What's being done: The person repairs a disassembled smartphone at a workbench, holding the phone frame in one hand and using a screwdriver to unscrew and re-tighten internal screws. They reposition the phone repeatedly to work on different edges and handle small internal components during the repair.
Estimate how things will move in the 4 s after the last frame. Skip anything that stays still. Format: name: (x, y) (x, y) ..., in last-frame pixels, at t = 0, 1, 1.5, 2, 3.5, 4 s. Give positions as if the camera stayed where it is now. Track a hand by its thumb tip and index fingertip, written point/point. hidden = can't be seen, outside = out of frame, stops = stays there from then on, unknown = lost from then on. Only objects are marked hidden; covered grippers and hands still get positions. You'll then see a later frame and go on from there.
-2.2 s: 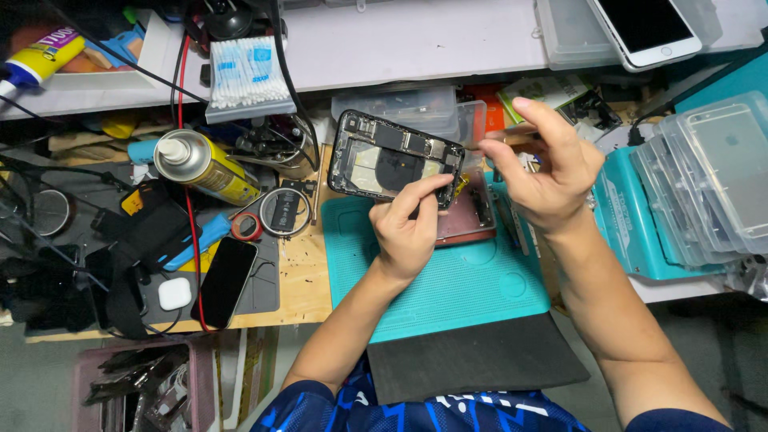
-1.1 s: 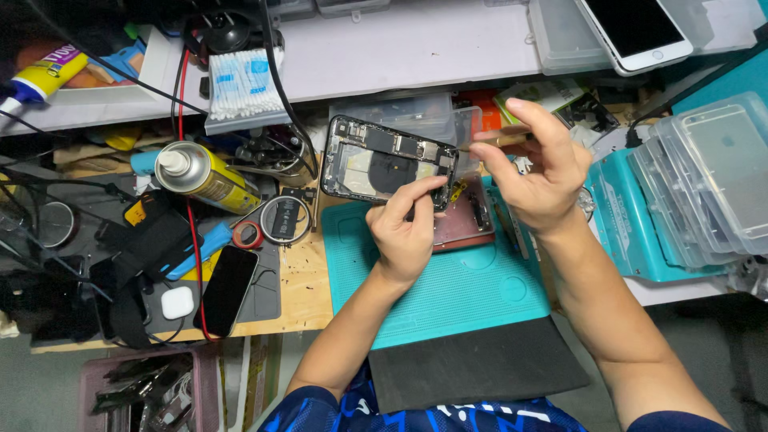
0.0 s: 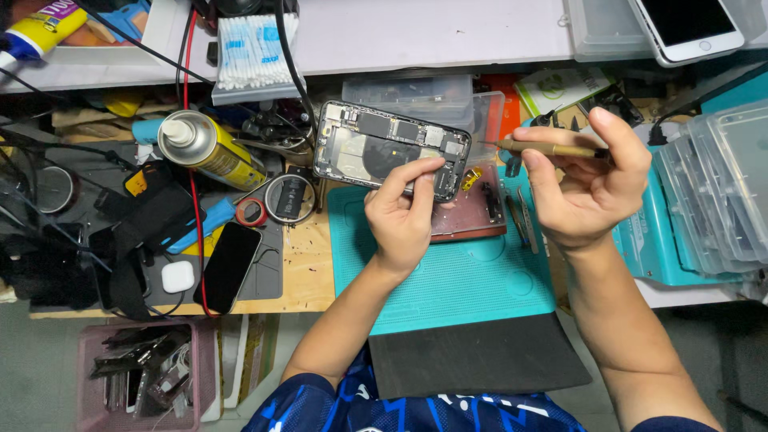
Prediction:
brown-gold precision screwdriver: (550, 149) (517, 174) (508, 176) (503, 176) (495, 162) (489, 156)
left hand: (430, 173)/(439, 159) (427, 172)/(435, 156) (426, 173)/(434, 156) (427, 173)/(436, 156) (422, 163)/(427, 146) (418, 161)/(423, 141)
right hand: (533, 148)/(598, 114) (502, 172)/(546, 135) (494, 177)/(530, 137) (490, 177)/(520, 140) (481, 164)/(484, 129) (486, 164)/(493, 120)

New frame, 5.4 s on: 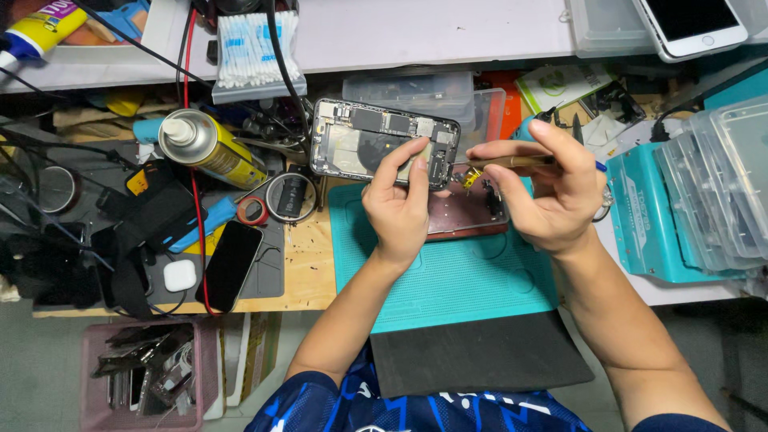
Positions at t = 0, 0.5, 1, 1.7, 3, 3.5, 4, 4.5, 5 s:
open smartphone frame: (384, 145) (385, 146) (380, 166) (357, 164) (392, 188) (406, 192) (433, 213) (440, 185) (453, 179)
brown-gold precision screwdriver: (514, 162) (507, 173) (499, 155) (534, 134) (473, 168) (503, 160) (447, 186) (482, 155) (479, 167)
small yellow flex component: (470, 178) (470, 178) (470, 178) (470, 178) (472, 168) (481, 157) (421, 174) (410, 163) (425, 190)
left hand: (422, 158)/(424, 138) (424, 161)/(427, 141) (417, 171)/(418, 155) (385, 187)/(385, 160) (390, 213)/(348, 147) (401, 182)/(405, 169) (419, 191)/(423, 159) (431, 191)/(426, 159) (403, 174)/(427, 158)
right hand: (494, 166)/(534, 120) (490, 178)/(532, 127) (484, 165)/(489, 157) (528, 128)/(523, 131) (471, 175)/(482, 168) (499, 162)/(497, 147) (465, 183)/(441, 168) (459, 167)/(458, 154) (457, 173)/(461, 157)

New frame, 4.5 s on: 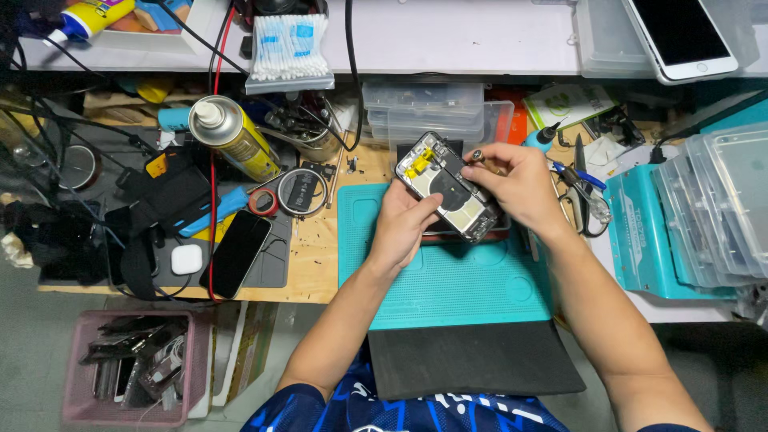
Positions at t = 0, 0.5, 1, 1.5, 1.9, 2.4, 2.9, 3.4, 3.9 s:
open smartphone frame: (446, 188) (460, 182) (466, 184) (466, 184) (468, 181) (472, 145) (478, 128) (471, 132) (478, 143)
brown-gold precision screwdriver: (488, 163) (485, 172) (475, 178) (470, 174) (473, 180) (483, 174) (488, 168) (483, 168) (475, 182)
small yellow flex component: (420, 164) (433, 190) (438, 190) (437, 187) (443, 184) (451, 160) (465, 151) (461, 160) (460, 154)
left hand: (438, 193)/(435, 163) (413, 175)/(436, 161) (420, 182)/(446, 168) (420, 180)/(446, 167) (420, 179)/(446, 165) (439, 170)/(453, 147) (446, 168)/(460, 149) (441, 165)/(453, 140) (456, 171)/(455, 147)
right hand: (466, 173)/(466, 161) (465, 175)/(469, 160) (462, 183)/(461, 172) (458, 180)/(457, 169) (466, 184)/(462, 166) (460, 181)/(475, 169) (470, 167)/(483, 161) (475, 164)/(484, 156) (467, 183)/(474, 170)

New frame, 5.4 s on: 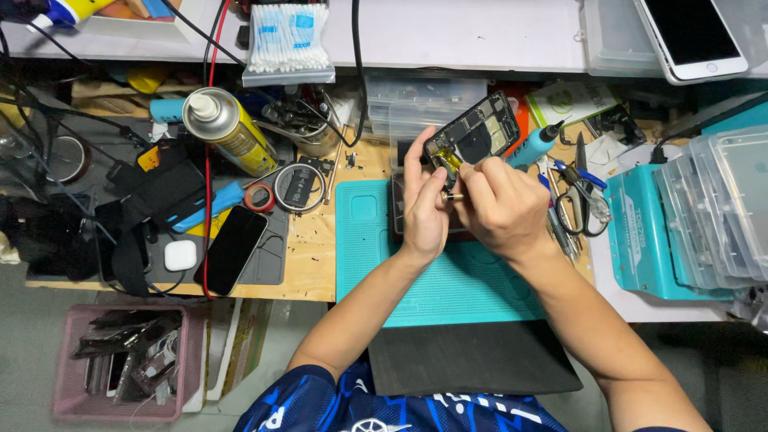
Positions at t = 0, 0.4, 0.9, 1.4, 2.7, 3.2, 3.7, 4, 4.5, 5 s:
open smartphone frame: (472, 139) (473, 138) (472, 140) (478, 142) (485, 146) (484, 146) (485, 150) (482, 151) (476, 177) (451, 179)
brown-gold precision screwdriver: (452, 196) (446, 202) (441, 206) (454, 201) (471, 188) (467, 189) (471, 185) (478, 190) (497, 181) (498, 182)
small yellow flex component: (448, 158) (442, 159) (440, 157) (439, 164) (437, 172) (437, 171) (440, 173) (436, 177) (432, 182) (434, 141)
left hand: (441, 171)/(429, 127) (440, 170)/(431, 127) (437, 168)/(430, 127) (432, 170)/(427, 131) (440, 177)/(433, 137) (439, 176)/(432, 135) (442, 179)/(437, 139) (435, 177)/(433, 137) (437, 178)/(449, 138) (437, 161)/(446, 151)
right hand: (461, 178)/(468, 173) (453, 193)/(459, 179) (451, 195)/(445, 171) (452, 188)/(454, 172) (459, 190)/(459, 177) (461, 188)/(458, 176) (457, 192)/(465, 183) (466, 190)/(460, 170) (481, 170)/(486, 140) (469, 176)/(478, 165)

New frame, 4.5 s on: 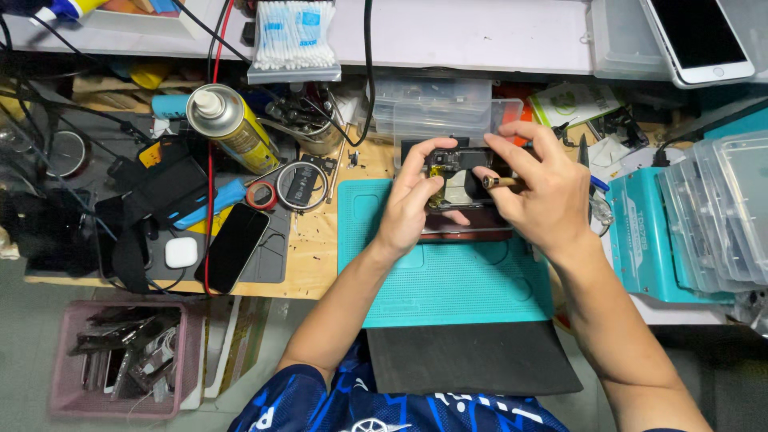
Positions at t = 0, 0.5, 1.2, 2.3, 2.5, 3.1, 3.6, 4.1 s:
open smartphone frame: (480, 178) (455, 180) (455, 199) (453, 199) (453, 197) (461, 199) (458, 199) (450, 187)
brown-gold precision screwdriver: (502, 182) (503, 183) (509, 166) (507, 159) (508, 159) (526, 170) (522, 179) (590, 224)
small yellow flex component: (436, 182) (438, 141) (449, 161) (447, 159) (447, 158) (453, 177) (445, 174) (439, 166)
left hand: (441, 178)/(454, 138) (441, 161)/(450, 151) (455, 173)/(460, 163) (454, 169)/(457, 162) (454, 168)/(458, 159) (465, 179)/(464, 174) (460, 179)/(460, 171) (447, 169)/(445, 161)
right hand: (485, 171)/(491, 141) (473, 177)/(482, 166) (473, 171)/(472, 158) (477, 174)/(474, 159) (476, 174)/(474, 158) (486, 184)/(486, 172) (479, 194)/(483, 171) (551, 199)/(538, 228)

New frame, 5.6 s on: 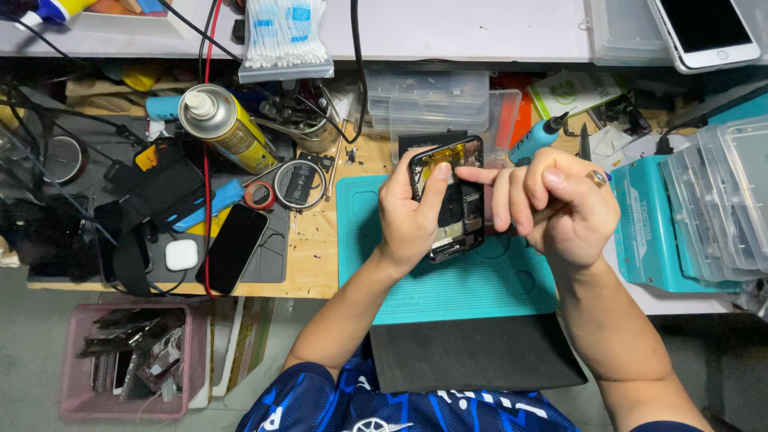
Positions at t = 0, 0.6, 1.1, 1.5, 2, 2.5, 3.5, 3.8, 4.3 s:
open smartphone frame: (449, 199) (452, 181) (485, 162) (476, 162) (452, 178) (447, 186) (443, 191) stops
brown-gold precision screwdriver: (590, 181) (570, 239) (618, 179) (589, 153) (565, 173) (546, 172) (511, 165) (483, 173) (465, 203)
small yellow flex component: (443, 157) (447, 164) (479, 146) (480, 126) (449, 136) (445, 145) (432, 143) (441, 143) (438, 145)
left hand: (443, 166)/(446, 154) (445, 166)/(444, 148) (480, 147)/(484, 129) (474, 135)/(477, 123) (445, 143)/(449, 142) (442, 155)/(444, 148) (436, 152)/(441, 145) (443, 154)/(449, 145) (439, 155)/(445, 154)
right hand: (555, 167)/(548, 211) (527, 220)/(522, 245) (581, 159)/(570, 192) (583, 122)/(570, 151) (548, 148)/(538, 184) (533, 147)/(528, 173) (478, 157)/(480, 144) (458, 163)/(463, 149) (453, 182)/(449, 165)

